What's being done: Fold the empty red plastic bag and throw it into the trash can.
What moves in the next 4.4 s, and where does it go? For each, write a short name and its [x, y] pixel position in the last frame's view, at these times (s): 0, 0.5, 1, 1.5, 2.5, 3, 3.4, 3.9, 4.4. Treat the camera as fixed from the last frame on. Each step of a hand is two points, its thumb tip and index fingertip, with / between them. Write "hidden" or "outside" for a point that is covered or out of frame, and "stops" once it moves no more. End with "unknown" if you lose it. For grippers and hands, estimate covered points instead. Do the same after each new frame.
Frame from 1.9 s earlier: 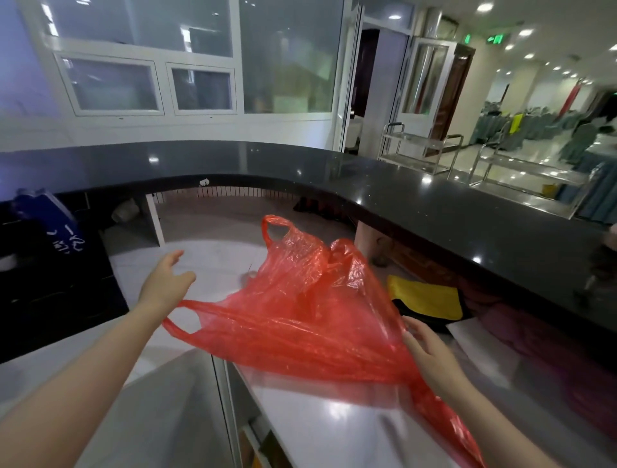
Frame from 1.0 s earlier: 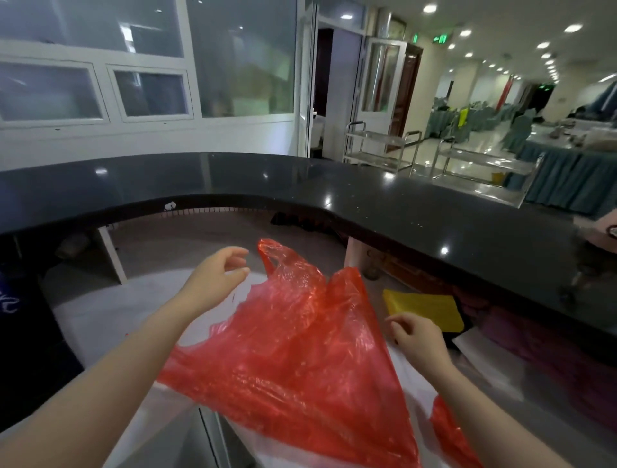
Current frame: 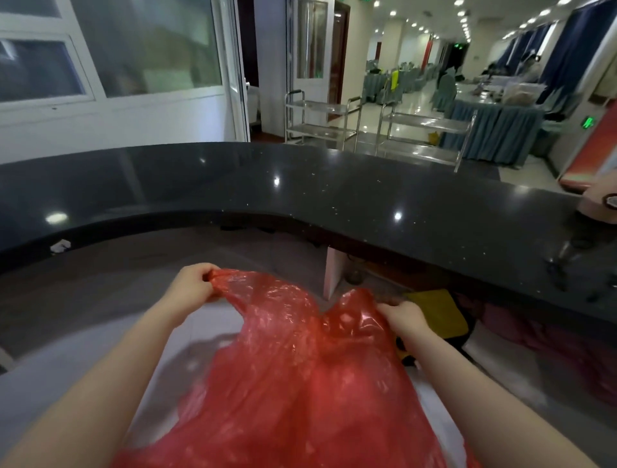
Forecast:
red plastic bag: [304, 386] [326, 382] [330, 386] [325, 393] [337, 435] [339, 441] [350, 442] [363, 421] [363, 397]
left hand: [213, 288]/[226, 282] [176, 290]/[185, 279] [208, 282]/[211, 266] [209, 291]/[196, 271] [200, 383]/[199, 356] outside/[187, 437] outside/[164, 452] [94, 443]/[85, 431] outside/[122, 418]
right hand: [372, 302]/[374, 305] [448, 330]/[449, 331] [451, 330]/[450, 342] [456, 351]/[457, 359] [461, 449]/[441, 414] outside outside [482, 393]/[464, 398] [495, 374]/[488, 382]

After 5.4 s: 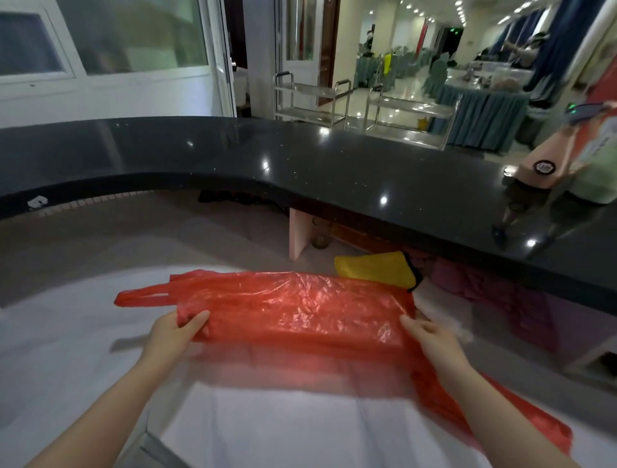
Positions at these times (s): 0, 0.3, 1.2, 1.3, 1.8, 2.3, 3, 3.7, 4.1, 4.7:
red plastic bag: [294, 309] [295, 314] [291, 323] [285, 322] [284, 321] [296, 326] [296, 332] [282, 364] [284, 364] [290, 366]
left hand: [206, 312]/[207, 324] [204, 308]/[199, 319] [197, 314]/[194, 313] [191, 312]/[187, 303] [192, 300]/[184, 273] [300, 312]/[297, 277] [287, 327]/[288, 290] [271, 336]/[283, 312] [267, 316]/[265, 311] [302, 362]/[306, 321]
right hand: [399, 315]/[400, 322] [412, 327]/[402, 326] [400, 313]/[394, 340] [387, 323]/[384, 339] [392, 320]/[391, 334] [392, 329]/[396, 340] [394, 333]/[405, 337] [329, 339]/[339, 312] [330, 338]/[343, 314] [335, 347]/[351, 317]

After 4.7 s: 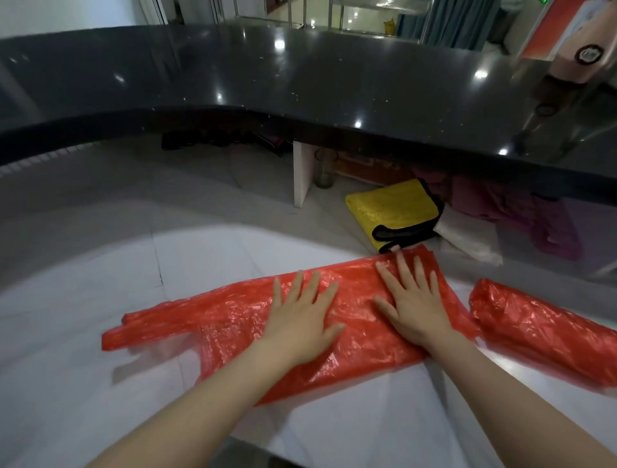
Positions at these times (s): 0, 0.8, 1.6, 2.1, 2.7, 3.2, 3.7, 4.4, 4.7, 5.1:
red plastic bag: [328, 323] [328, 335] [346, 357] [379, 380] [433, 405] [425, 378] [406, 384] [405, 386] [406, 384] [412, 371]
left hand: [345, 319]/[337, 274] [251, 334]/[219, 301] [267, 373]/[228, 343] [200, 395]/[210, 368] outside/[345, 397] [375, 393]/[366, 393] [364, 391]/[333, 349] [367, 412]/[363, 365] [347, 450]/[381, 416] [364, 384]/[352, 414]
right hand: [373, 296]/[380, 260] [383, 301]/[383, 262] [369, 414]/[361, 386] outside/[377, 426] [448, 453]/outside [470, 445]/[463, 422] [465, 450]/[505, 415] outside/[440, 439] [479, 436]/[478, 456] [484, 394]/[473, 405]

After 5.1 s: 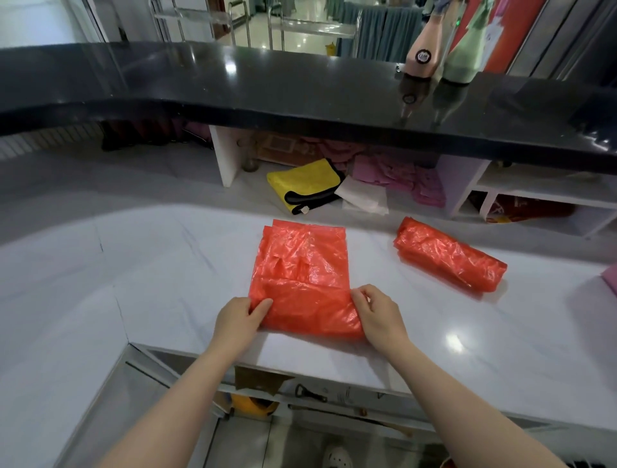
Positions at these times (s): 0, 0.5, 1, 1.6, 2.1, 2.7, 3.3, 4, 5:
red plastic bag: [305, 282] [303, 278] [304, 275] [307, 265] [311, 262] [308, 261] [322, 249] [321, 250] [425, 231]
left hand: [270, 297]/[263, 322] [267, 295]/[254, 279] [301, 310]/[305, 282] [285, 309]/[296, 280] [280, 262]/[276, 270] [280, 263]/[271, 266] [316, 237]/[308, 224] [325, 256]/[320, 230] [397, 221]/[413, 216]
right hand: [354, 289]/[349, 299] [335, 300]/[347, 269] [324, 324]/[315, 293] [354, 281]/[345, 284] [351, 258]/[348, 259] [334, 292]/[331, 261] [353, 251]/[354, 246] [327, 263]/[335, 234] [427, 251]/[433, 228]

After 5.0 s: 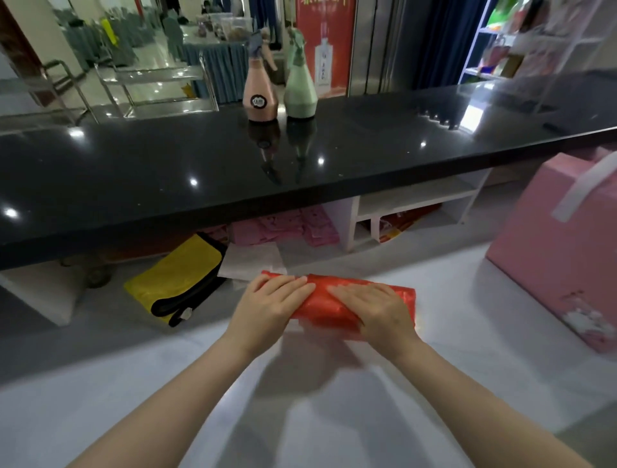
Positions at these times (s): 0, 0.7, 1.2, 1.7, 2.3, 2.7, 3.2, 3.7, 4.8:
red plastic bag: [328, 297] [365, 308] [364, 307] [373, 305] [447, 372] outside outside outside outside
folded red plastic bag: [371, 307] [361, 283] [360, 283] [376, 315] [447, 390] outside outside outside outside
left hand: [294, 299]/[309, 286] [367, 336]/[362, 288] [364, 339]/[357, 284] [345, 322]/[357, 286] [386, 362]/[408, 342] outside/[547, 414] outside outside outside
right hand: [338, 318]/[334, 291] [385, 339]/[376, 288] [383, 336]/[373, 286] [405, 315]/[401, 302] [471, 414]/[484, 359] outside outside outside outside

